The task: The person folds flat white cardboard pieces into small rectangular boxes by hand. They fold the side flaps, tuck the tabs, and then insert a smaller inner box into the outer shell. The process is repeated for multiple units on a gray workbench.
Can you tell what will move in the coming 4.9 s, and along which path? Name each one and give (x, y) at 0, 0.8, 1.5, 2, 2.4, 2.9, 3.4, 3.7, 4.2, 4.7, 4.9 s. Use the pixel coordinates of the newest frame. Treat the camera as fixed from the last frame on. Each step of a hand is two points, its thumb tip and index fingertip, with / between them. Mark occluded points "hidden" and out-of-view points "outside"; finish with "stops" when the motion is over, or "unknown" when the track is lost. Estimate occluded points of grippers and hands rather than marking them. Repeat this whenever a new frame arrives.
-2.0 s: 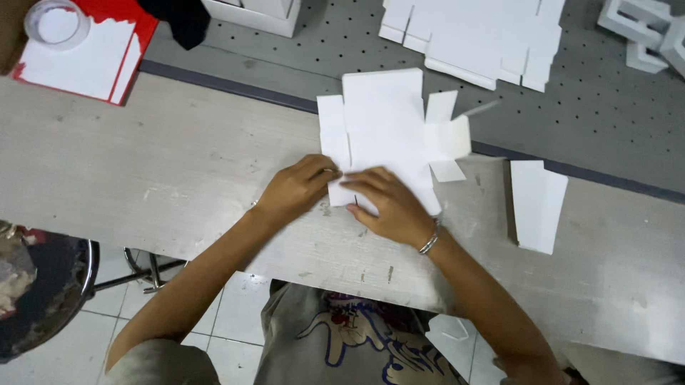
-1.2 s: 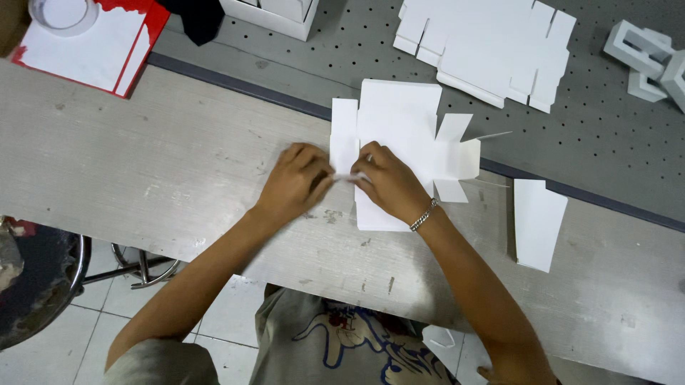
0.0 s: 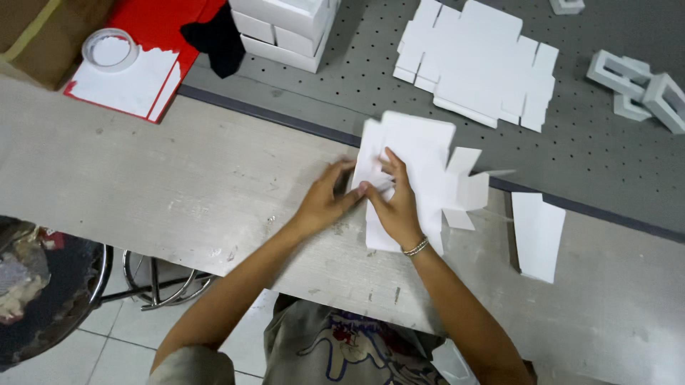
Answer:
white cardboard box blank: (411, 182) (347, 175) (367, 187) (366, 188) (365, 193) (372, 198) (392, 185) stops
left hand: (367, 190)/(361, 163) (387, 257)/(392, 256) (394, 213)/(407, 201) (393, 215)/(405, 204) (400, 235)/(411, 205) (262, 231)/(291, 217) (324, 224)/(346, 212) (351, 200)/(365, 196) (356, 208)/(364, 187) (375, 199)/(383, 194) (376, 198)/(383, 197)
right hand: (363, 184)/(389, 148) (402, 221)/(384, 212) (420, 217)/(427, 191) (416, 207)/(417, 202) (403, 237)/(411, 202) (426, 230)/(425, 220) (416, 230)/(410, 224) (428, 219)/(421, 216) (413, 212)/(416, 203) (404, 203)/(402, 198) (406, 202)/(401, 197)

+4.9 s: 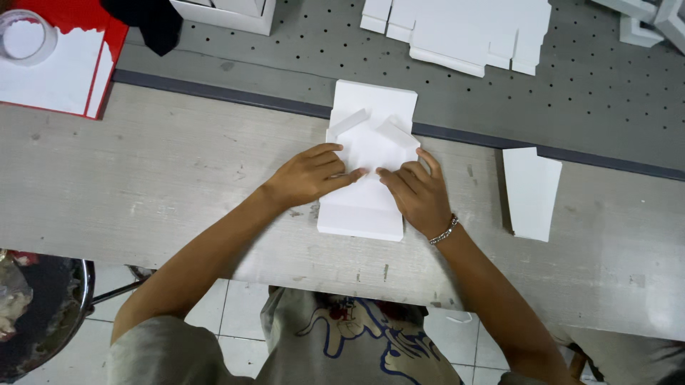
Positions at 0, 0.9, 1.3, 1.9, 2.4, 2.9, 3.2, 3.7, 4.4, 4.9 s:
left hand: (351, 177)/(359, 174) (341, 173)/(354, 176) (317, 182)/(353, 177) (328, 180)/(350, 144) (338, 183)/(337, 168) (340, 208)/(352, 154) (309, 183)/(335, 149) (345, 185)/(364, 187) (357, 189)/(363, 188) (354, 185)/(363, 188)
right hand: (385, 177)/(379, 172) (382, 184)/(376, 177) (401, 216)/(374, 174) (402, 176)/(421, 152) (385, 186)/(389, 175) (393, 199)/(395, 154) (418, 201)/(417, 162) (390, 198)/(391, 185) (388, 190)/(384, 184) (386, 193)/(380, 189)

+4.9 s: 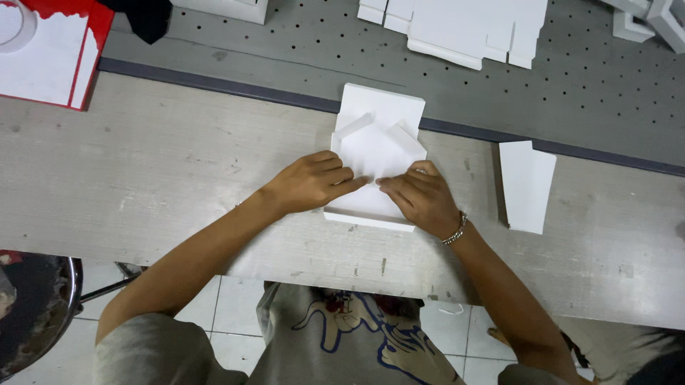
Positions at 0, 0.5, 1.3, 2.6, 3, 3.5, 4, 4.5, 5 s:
left hand: (352, 179)/(360, 182) (349, 179)/(360, 185) (331, 192)/(359, 186) (346, 200)/(347, 189) (335, 189)/(337, 184) (347, 193)/(341, 189) (370, 206)/(379, 193) (370, 196)/(366, 201) (366, 196)/(366, 188)
right hand: (384, 188)/(378, 184) (383, 186)/(382, 190) (404, 215)/(382, 188) (393, 193)/(395, 186) (383, 198)/(397, 193) (378, 195)/(389, 194) (381, 215)/(384, 205) (404, 200)/(398, 193) (405, 206)/(387, 199)

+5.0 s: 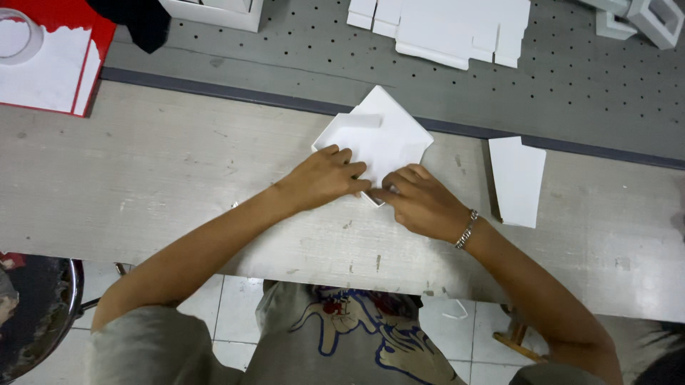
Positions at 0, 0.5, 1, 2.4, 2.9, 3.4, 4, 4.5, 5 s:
white cardboard box blank: (370, 154) (370, 153) (373, 159) (374, 172) (374, 172) (372, 170) (394, 169) (386, 198) (379, 199)
left hand: (359, 194)/(359, 187) (358, 196)/(357, 186) (341, 207)/(342, 191) (372, 251)/(371, 225) (379, 244)/(371, 221) (375, 244)/(375, 217) (336, 192)/(352, 187) (343, 222)/(344, 213) (350, 213)/(357, 207)
right hand: (397, 203)/(380, 197) (376, 216)/(378, 201) (371, 204)/(360, 194) (383, 224)/(389, 218) (385, 221)/(387, 215) (378, 228)/(386, 209) (426, 213)/(415, 201) (418, 193)/(404, 186) (392, 205)/(397, 199)

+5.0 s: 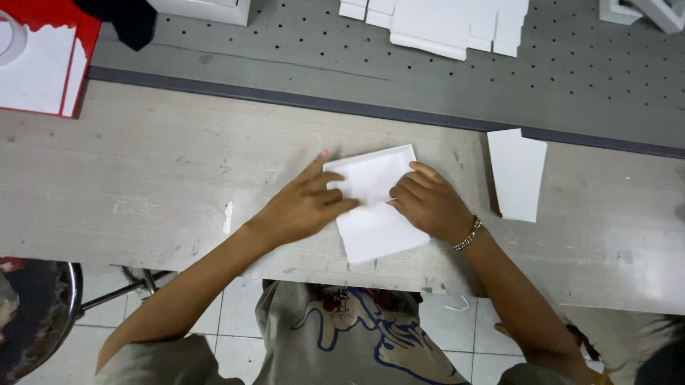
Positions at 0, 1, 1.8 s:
white cardboard box blank: (375, 196) (366, 187) (374, 175)
left hand: (345, 211)/(352, 205) (348, 187)/(353, 189) (326, 195)/(355, 191)
right hand: (388, 200)/(394, 195) (381, 197)/(376, 194) (396, 207)/(380, 197)

